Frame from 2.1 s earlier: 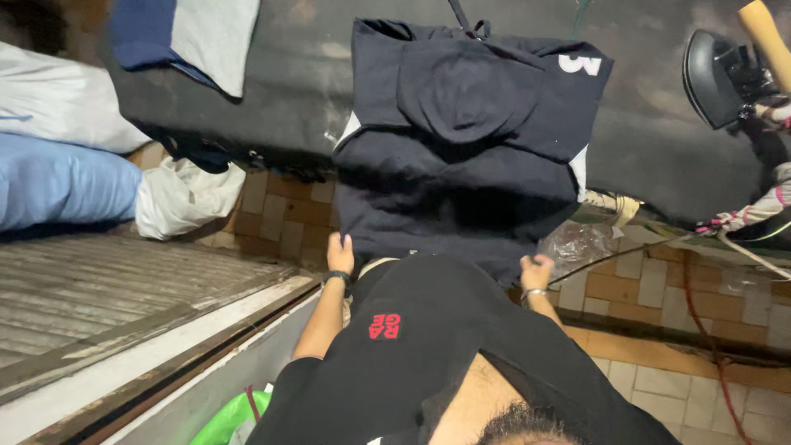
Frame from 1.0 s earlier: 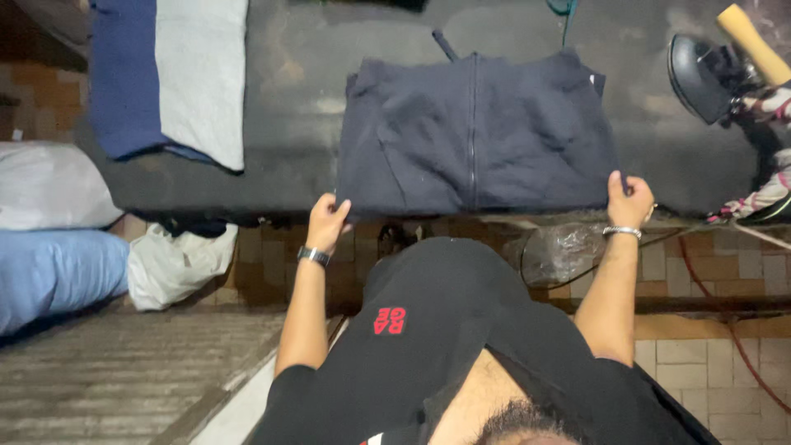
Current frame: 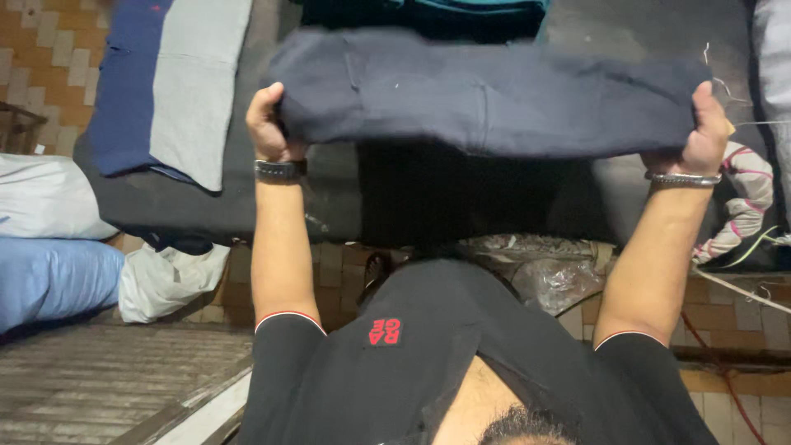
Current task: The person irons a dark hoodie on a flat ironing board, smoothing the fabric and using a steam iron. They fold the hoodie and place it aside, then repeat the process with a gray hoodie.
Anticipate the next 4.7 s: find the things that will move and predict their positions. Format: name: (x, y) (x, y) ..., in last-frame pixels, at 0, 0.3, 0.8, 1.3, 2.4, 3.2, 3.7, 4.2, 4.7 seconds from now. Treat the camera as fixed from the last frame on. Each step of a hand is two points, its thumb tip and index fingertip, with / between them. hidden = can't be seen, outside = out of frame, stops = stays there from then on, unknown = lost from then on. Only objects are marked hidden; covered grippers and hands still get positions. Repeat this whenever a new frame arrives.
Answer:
navy zip hoodie with gray chest panel: (484, 99) (461, 95) (458, 119) (430, 112) stops
steam iron with wooden handle: (679, 122) (679, 122) (679, 122) (663, 126) (531, 84) (535, 169) (479, 138) (420, 91) (432, 54)
left hand: (275, 85)/(297, 67) (323, 143)/(322, 137) (318, 176)/(312, 175) (482, 170)/(472, 133) (286, 175)/(291, 173) (292, 191)/(291, 187) (319, 188)/(316, 182) (310, 190)/(311, 188) (358, 81)/(345, 80)
right hand: (705, 84)/(677, 69) (609, 133)/(600, 136) (581, 174)/(591, 175) (673, 132)/(714, 124) (539, 83)/(557, 70) (542, 178)/(558, 175) (498, 150)/(504, 137) (436, 100)/(443, 85) (447, 65)/(454, 54)

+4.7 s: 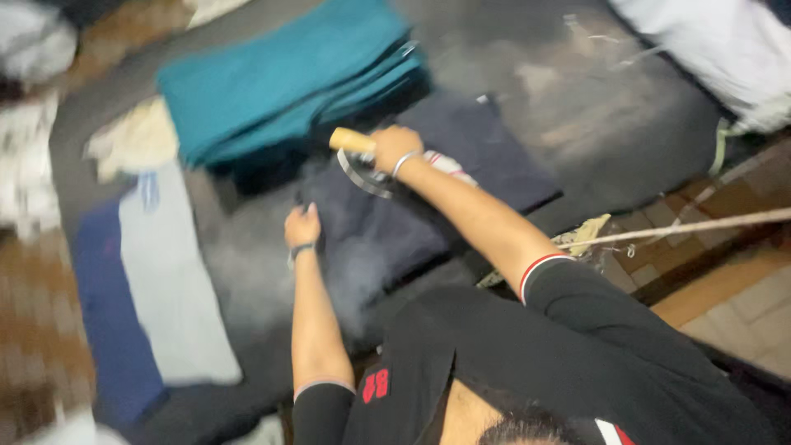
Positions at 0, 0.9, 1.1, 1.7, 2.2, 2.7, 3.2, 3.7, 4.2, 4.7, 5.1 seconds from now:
navy zip hoodie with gray chest panel: (414, 210) (414, 210) (414, 210) (414, 210) (414, 210) (414, 210) (414, 210) (414, 210) (433, 174) (387, 120) (404, 173)
steam iron with wooden handle: (362, 161) (319, 194) (291, 199) (305, 256) (351, 197) (345, 277) (531, 150) (598, 92) stops
left hand: (314, 203)/(303, 206) (303, 317)/(301, 313) (309, 310)/(306, 308) (307, 309)/(305, 308) (266, 367)/(269, 366) (281, 308)/(281, 310) (318, 308)/(320, 310) (449, 234)/(444, 230) (553, 178)/(526, 139) (264, 96)/(279, 59) (311, 266)/(318, 258)
right hand: (379, 162)/(380, 150) (319, 199)/(315, 185) (282, 203)/(276, 191) (293, 270)/(301, 250) (357, 209)/(359, 197) (362, 291)/(358, 288) (540, 153)/(555, 136) (594, 108)/(601, 100) (549, 150)/(568, 135) (471, 210)/(490, 169) (538, 184)/(512, 166)

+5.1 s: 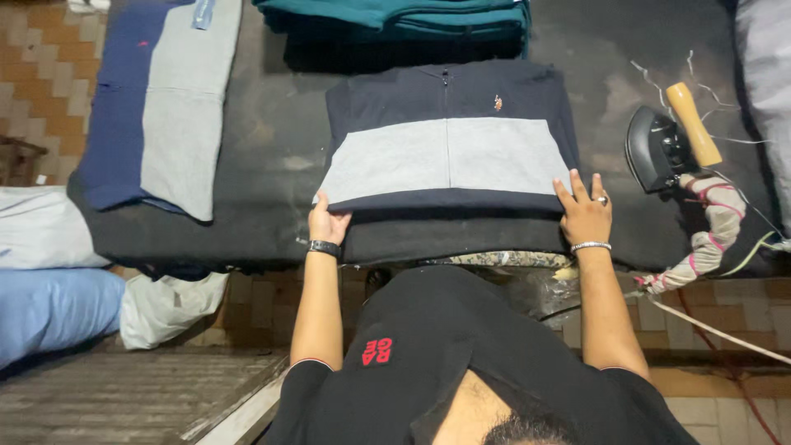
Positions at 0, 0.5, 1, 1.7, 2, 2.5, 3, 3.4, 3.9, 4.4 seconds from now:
steam iron with wooden handle: (665, 142) (665, 142) (633, 130) (540, 77) (526, 86) (543, 184) (494, 176) (460, 116) (399, 95) (361, 116)
left hand: (319, 188)/(329, 184) (364, 177)/(347, 151) (468, 199)/(460, 166) (469, 203)/(464, 170) (466, 196)/(453, 162) (464, 192)/(456, 156) (332, 199)/(320, 194) (334, 206)/(329, 205) (329, 212)/(327, 208) (330, 219)/(328, 217)
right hand: (570, 207)/(554, 178) (640, 178)/(653, 156) (647, 132)/(672, 118) (557, 70)/(571, 51) (553, 88)/(563, 72) (576, 195)/(575, 185) (515, 189)/(513, 177) (476, 116)/(475, 105) (405, 93)/(407, 81) (359, 115)/(359, 98)

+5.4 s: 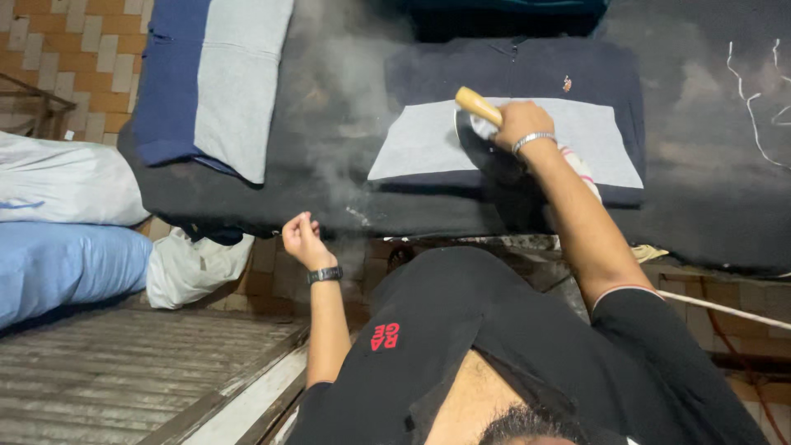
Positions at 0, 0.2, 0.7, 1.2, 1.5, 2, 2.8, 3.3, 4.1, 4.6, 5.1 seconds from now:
navy zip hoodie with gray chest panel: (509, 117) (509, 117) (509, 117) (509, 117) (509, 117) (471, 134) (202, 176) (157, 101) (199, 124) stops
steam iron with wooden handle: (484, 129) (451, 179) (570, 148) (699, 140) (689, 184) stops
left hand: (302, 215)/(301, 215) (315, 187)/(312, 190) (414, 147)/(393, 122) (446, 164)/(423, 137) (402, 162)/(378, 145) (354, 183)/(338, 186) (81, 296)/(54, 265) (210, 207)/(217, 214) (371, 201)/(376, 206) (398, 214)/(401, 218) (404, 224)/(407, 228)
right hand: (489, 134)/(490, 120) (464, 185)/(462, 171) (562, 165)/(570, 150) (715, 137)/(739, 126) (626, 156)/(641, 146) (587, 173)/(606, 160) outside (335, 108)/(339, 104) (427, 205)/(432, 193) (746, 259)/(753, 262) outside

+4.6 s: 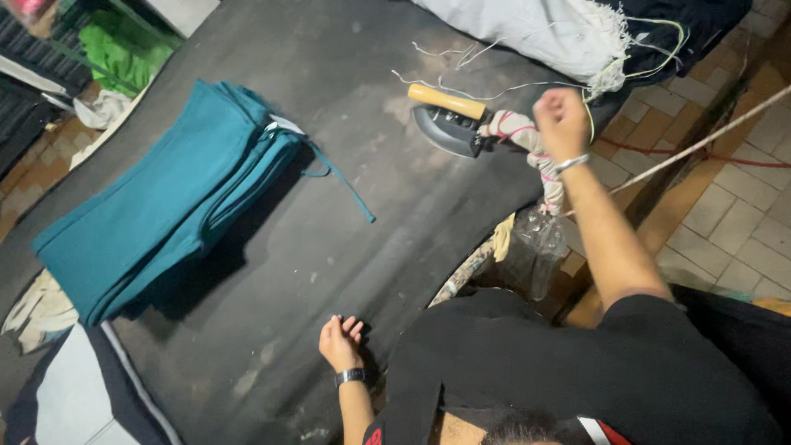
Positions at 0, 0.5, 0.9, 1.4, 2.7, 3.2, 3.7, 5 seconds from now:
navy zip hoodie with gray chest panel: hidden hidden hidden hidden (392, 123) (339, 263) (208, 383) (308, 252)
left hand: (333, 318)/(340, 316) (343, 320)/(350, 318) (362, 299)/(368, 296) (354, 302)/(360, 297) (333, 288)/(345, 267) (296, 386)/(301, 349) outside/(183, 430) (332, 312)/(340, 305)
right hand: (540, 104)/(546, 100) outside (439, 0)/outside (439, 1)/outside (385, 232)/(376, 226) (427, 225)/(429, 194) (405, 286)/(398, 278) (313, 80)/(311, 66)

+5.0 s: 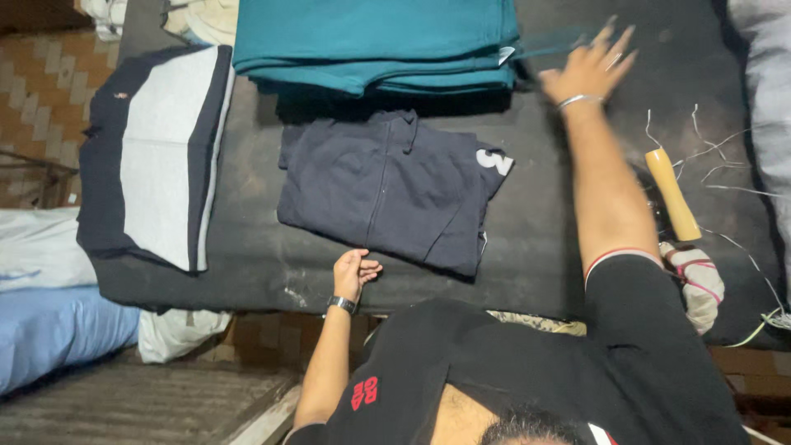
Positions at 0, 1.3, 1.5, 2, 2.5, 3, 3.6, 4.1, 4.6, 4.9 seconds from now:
navy zip hoodie with gray chest panel: (389, 188) (417, 176) (421, 210) (421, 217) (419, 252) (421, 230) (419, 227) (413, 225) (418, 222) (406, 239)
left hand: (358, 249)/(368, 250) (347, 249)/(367, 245) (300, 257)/(342, 250) (310, 247)/(312, 258) (319, 317)/(325, 324) (321, 275)/(323, 280) (324, 211)/(319, 197) (299, 278)/(290, 275) (295, 216)/(290, 217) (321, 212)/(317, 208)
right hand: (556, 67)/(570, 53) (459, 197)/(464, 191) (488, 273)/(484, 271) (492, 284)/(507, 287) (490, 361)/(504, 365) (505, 318)/(520, 320) (509, 310)/(521, 313) (516, 312)/(525, 313) (423, 282)/(432, 276) (424, 284)/(442, 264)

